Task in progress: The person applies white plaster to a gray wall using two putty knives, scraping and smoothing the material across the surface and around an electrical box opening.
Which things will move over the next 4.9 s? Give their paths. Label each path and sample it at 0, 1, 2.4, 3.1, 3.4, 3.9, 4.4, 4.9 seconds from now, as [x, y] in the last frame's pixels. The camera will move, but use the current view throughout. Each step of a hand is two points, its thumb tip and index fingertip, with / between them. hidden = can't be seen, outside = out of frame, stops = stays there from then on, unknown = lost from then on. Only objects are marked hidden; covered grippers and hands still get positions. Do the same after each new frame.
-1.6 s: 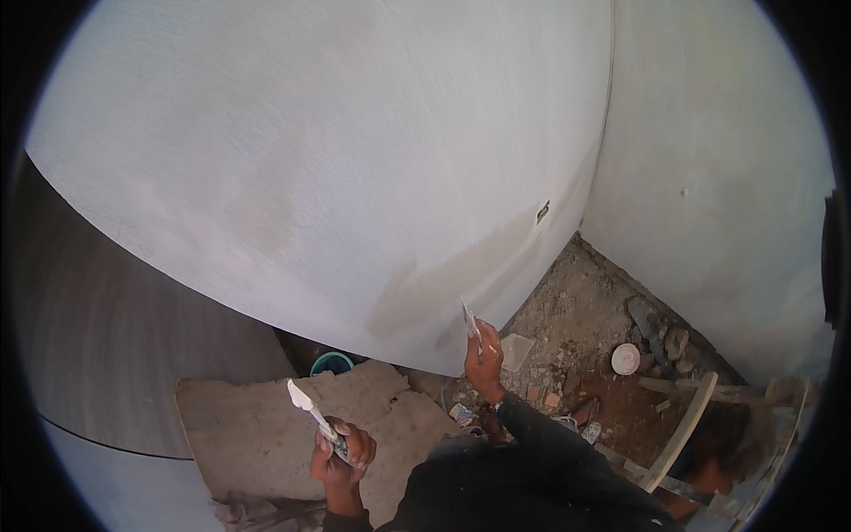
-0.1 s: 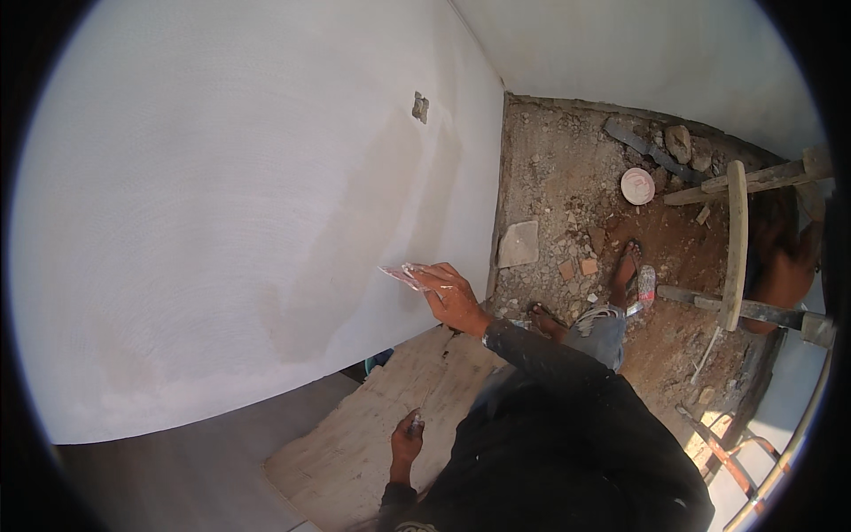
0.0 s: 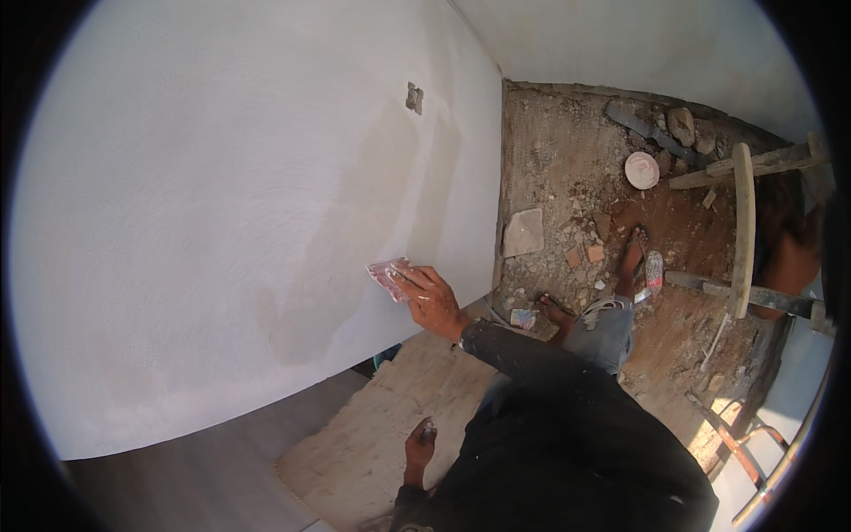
wide red plastic scraper: [390, 277] [402, 257] [393, 343] [400, 271] [381, 357] [377, 277] [404, 231] [409, 358]
narrow putty knife with handle: [428, 426] [430, 421] [429, 413] [434, 412] [437, 419] [440, 416] [432, 406] [432, 404]
left hand: [434, 430]/[429, 419] [435, 428]/[430, 418] [434, 419]/[431, 409] [439, 422]/[435, 414] [443, 424]/[439, 416] [444, 422]/[440, 412] [437, 415]/[433, 406] [435, 413]/[433, 403]
right hand: [411, 296]/[394, 278] [421, 285]/[406, 260] [417, 354]/[400, 336] [422, 298]/[407, 274] [407, 363]/[386, 349] [402, 303]/[386, 281] [426, 257]/[413, 236] [435, 366]/[421, 352]

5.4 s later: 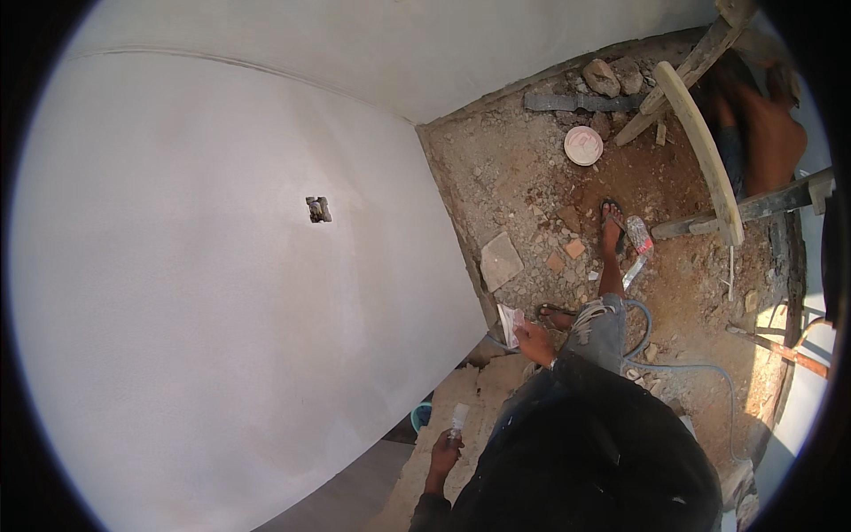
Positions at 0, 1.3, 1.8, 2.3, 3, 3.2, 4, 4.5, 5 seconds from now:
wide red plastic scraper: [511, 325] [552, 150] [446, 90] [274, 39] hidden hidden hidden hidden hidden
narrow putty knife with handle: [457, 426] [165, 316] [162, 310] [148, 289] [149, 254] [165, 206] [159, 198] [146, 187] [141, 191]
left hand: [459, 436]/[457, 430] [177, 313]/[170, 307] [165, 309]/[142, 301] [163, 311]/[140, 308] [164, 267]/[141, 277] [185, 232]/[161, 240] [178, 216]/[152, 230] [170, 205]/[145, 222] [163, 207]/[141, 226]
right hand: [515, 328]/[519, 328] [556, 153]/[561, 157] [500, 111]/[503, 110] [268, 42]/[266, 54] unknown

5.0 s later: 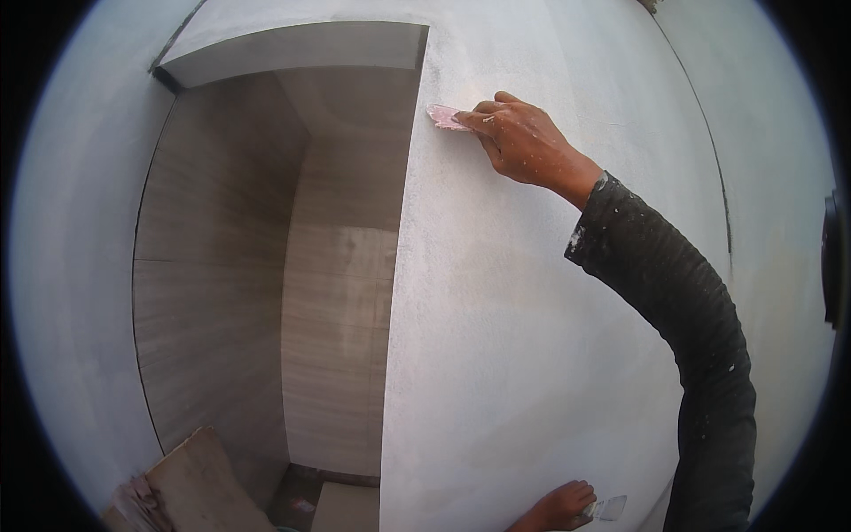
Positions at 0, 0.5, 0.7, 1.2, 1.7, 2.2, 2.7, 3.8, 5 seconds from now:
wide red plastic scraper: [447, 117] [456, 99] [551, 69] [499, 71] [615, 134] [546, 141] [655, 137] [670, 193] [463, 92]
narrow putty knife with handle: [600, 508] [611, 523] [617, 508] [516, 515] outside outside outside outside outside
left hand: [587, 518]/[584, 506] [598, 528]/[596, 515] [588, 526]/[590, 510] [507, 513]/[513, 497] outside/[516, 530] outside outside outside outside
right hand: [498, 117]/[479, 110] [498, 74]/[465, 85] [573, 78]/[553, 88] [523, 76]/[500, 72] [610, 117]/[610, 109] [573, 137]/[559, 119] [664, 158]/[655, 145] [689, 199]/[676, 185] [486, 123]/[487, 125]

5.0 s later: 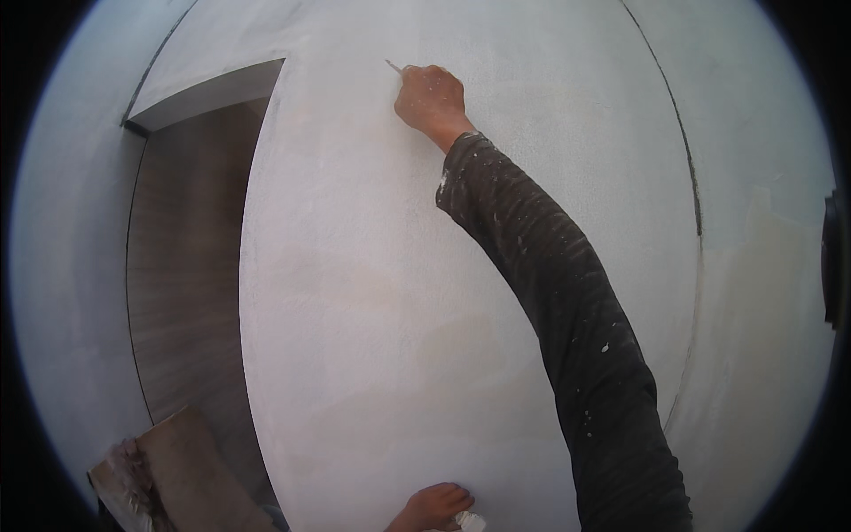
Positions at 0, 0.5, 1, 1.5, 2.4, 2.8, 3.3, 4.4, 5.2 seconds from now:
wide red plastic scraper: [396, 68] [587, 92] [242, 253] [576, 419] [588, 473] [572, 489] [597, 459] [540, 471] [522, 472]
narrow putty knife with handle: [467, 520] [471, 518] [464, 513] [464, 484] [531, 484] [533, 471] [500, 487] [466, 504] [465, 500]
left hand: [462, 515]/[471, 499] [465, 514]/[473, 499] [456, 511]/[473, 495] [491, 492]/[488, 484] [514, 489]/[517, 481] [511, 468]/[522, 500] [482, 488]/[495, 503] [436, 506]/[453, 514] [437, 502]/[452, 510]
right hand: [416, 92]/[419, 94] [583, 109]/[586, 108] [276, 253]/[280, 251] [597, 416]/[585, 404] [606, 468]/[600, 457] [588, 482]/[578, 474] [604, 468]/[609, 454] [545, 485]/[541, 479] [519, 489]/[516, 485]

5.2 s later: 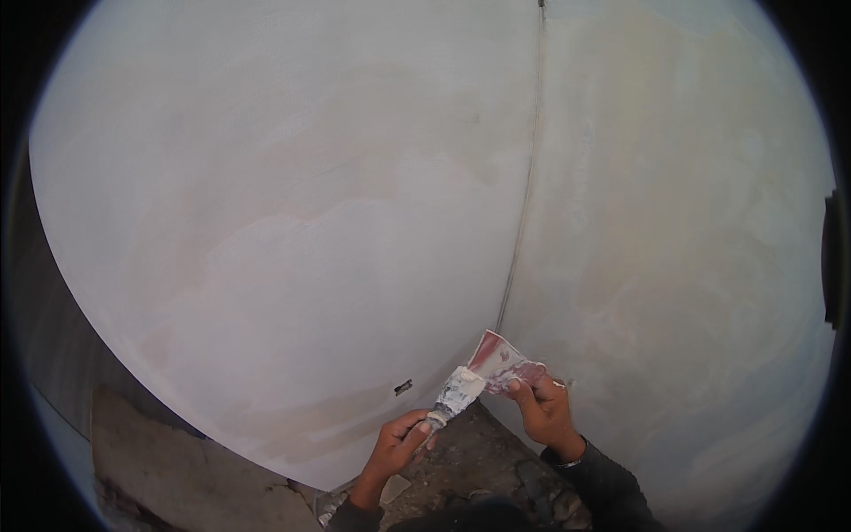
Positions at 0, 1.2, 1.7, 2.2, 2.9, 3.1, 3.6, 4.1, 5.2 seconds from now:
wide red plastic scraper: [503, 364] [541, 356] [534, 379] [532, 349] [545, 322] [550, 336] [541, 331] [538, 351] [563, 335]
narrow putty knife with handle: [448, 406] [445, 399] [483, 378] [359, 417] hidden hidden hidden hidden hidden
left hand: [427, 424]/[441, 419] [438, 426]/[444, 407] [459, 398]/[468, 373] [357, 433]/[353, 420] [358, 520]/[354, 516] outside/[367, 531] outside outside [383, 527]/[375, 518]
right hand: [512, 384]/[502, 379] [560, 360]/[547, 345] [547, 372]/[532, 357] [548, 355]/[540, 341] [552, 335]/[565, 317] [555, 347]/[572, 329] [544, 346]/[550, 319] [547, 371]/[548, 339] [545, 344]/[554, 323]

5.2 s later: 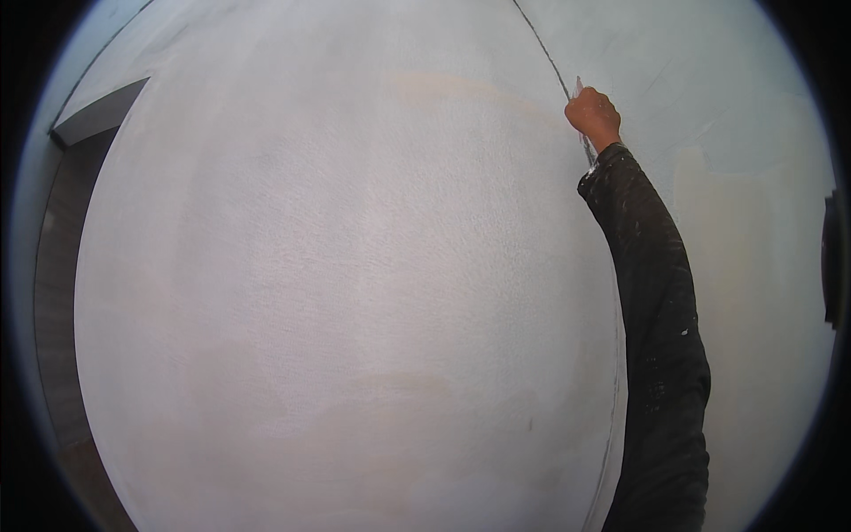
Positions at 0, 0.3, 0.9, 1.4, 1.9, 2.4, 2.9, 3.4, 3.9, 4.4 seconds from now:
wide red plastic scraper: [580, 90] [569, 70] [360, 36] [663, 106] [156, 528] hidden hidden hidden hidden hidden
right hand: [575, 102]/[580, 101] [569, 80]/[572, 78] [415, 75]/[410, 84] [665, 123]/[662, 123] outside/[202, 523] unknown

